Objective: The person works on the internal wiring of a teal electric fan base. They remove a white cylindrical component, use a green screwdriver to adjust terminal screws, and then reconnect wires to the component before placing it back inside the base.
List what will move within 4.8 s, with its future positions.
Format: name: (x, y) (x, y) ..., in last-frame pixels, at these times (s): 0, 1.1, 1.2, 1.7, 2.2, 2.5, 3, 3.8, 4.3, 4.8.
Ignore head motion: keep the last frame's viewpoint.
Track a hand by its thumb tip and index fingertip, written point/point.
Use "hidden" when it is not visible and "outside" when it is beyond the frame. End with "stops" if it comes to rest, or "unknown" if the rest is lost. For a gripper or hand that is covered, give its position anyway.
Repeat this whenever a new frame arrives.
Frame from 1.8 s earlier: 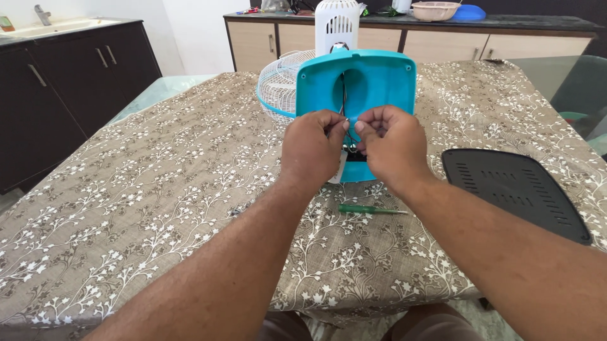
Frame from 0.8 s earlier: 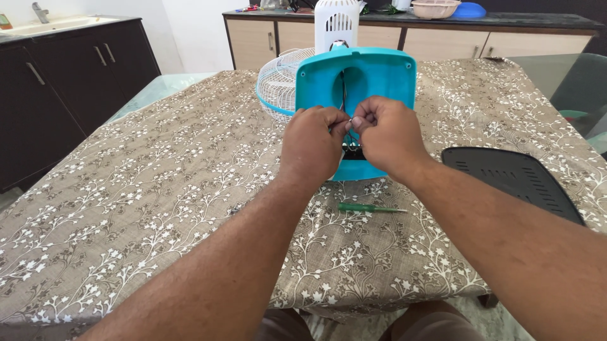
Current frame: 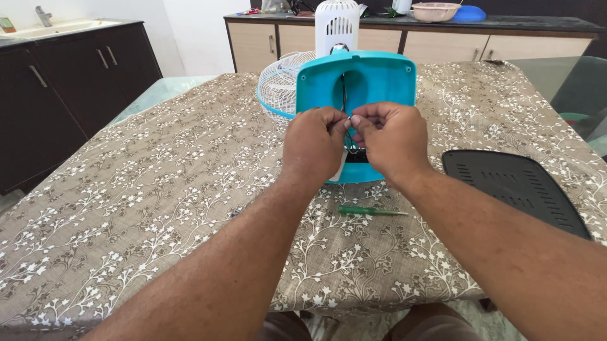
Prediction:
white cylindrical capacitor with wires: (339, 168) (342, 168) (344, 168) (356, 155) (357, 130) (350, 124) (339, 135) (336, 163) (332, 175) (332, 177)
left hand: (349, 120)/(346, 124) (331, 126)/(334, 133) (332, 126)/(333, 133) (324, 143)/(328, 152) (354, 138)/(351, 141) (356, 135)/(354, 144) (342, 145)/(332, 130) (320, 198)/(321, 163) (244, 220)/(244, 203) (303, 222)/(299, 209)
right hand: (355, 118)/(353, 117) (340, 165)/(355, 159) (341, 172)/(350, 162) (363, 149)/(346, 156) (369, 124)/(344, 135) (363, 127)/(344, 135) (356, 172)/(356, 177) (339, 160)/(331, 162) (337, 173)/(328, 174) (337, 175)/(329, 175)

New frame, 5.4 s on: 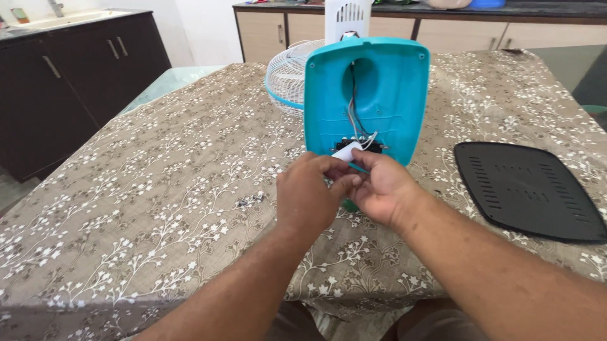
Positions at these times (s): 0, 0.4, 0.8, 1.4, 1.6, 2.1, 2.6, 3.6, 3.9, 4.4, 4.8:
white cylindrical capacitor with wires: (346, 152) (357, 138) (365, 105) (373, 99) stops
left hand: (354, 180)/(344, 169) (361, 152)/(357, 131) (360, 116)/(367, 97) (371, 108)/(371, 91) (372, 105)/(372, 88) (373, 104)/(373, 88) (370, 106)/(369, 89) (367, 108)/(369, 90) stops
right hand: (355, 150)/(340, 158) (363, 139)/(357, 139) (383, 183)/(370, 163) (389, 176)/(379, 178) (387, 170)/(379, 178) (395, 156)/(387, 149) (392, 122)/(381, 121) (377, 113)/(379, 123) (377, 114)/(380, 121) stops

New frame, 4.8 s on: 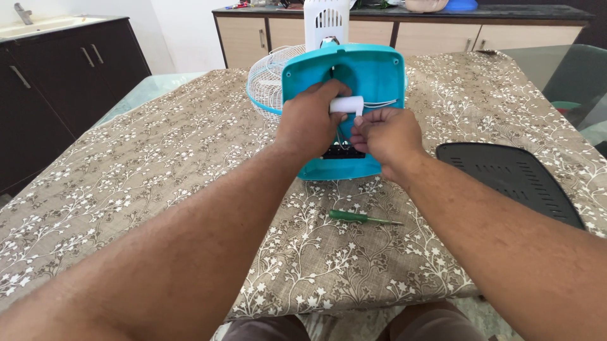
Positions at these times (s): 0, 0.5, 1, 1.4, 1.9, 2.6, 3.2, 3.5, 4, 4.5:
green screwdriver: (361, 218) (361, 218) (361, 218) (361, 218) (350, 209) (392, 144) (365, 155) (365, 155) (362, 152) (358, 147)
right hand: (355, 119)/(355, 124) (355, 120)/(359, 120) (354, 120)/(355, 120) (355, 126)/(354, 120) (354, 219)/(357, 209) (406, 142)/(397, 148) (365, 164)/(363, 165) (364, 165)/(362, 166) (370, 145)/(357, 149) (365, 138)/(353, 146)

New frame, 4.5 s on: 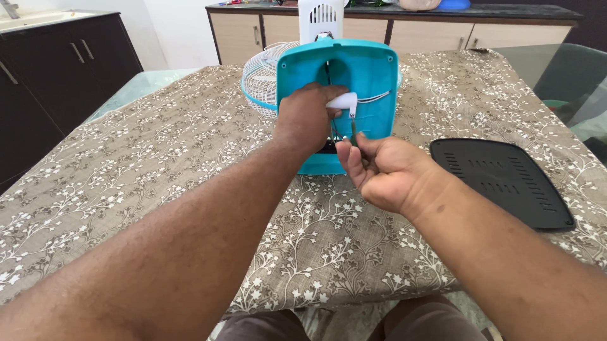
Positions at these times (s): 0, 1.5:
right hand: (361, 134)/(350, 141) (359, 126)/(361, 137)

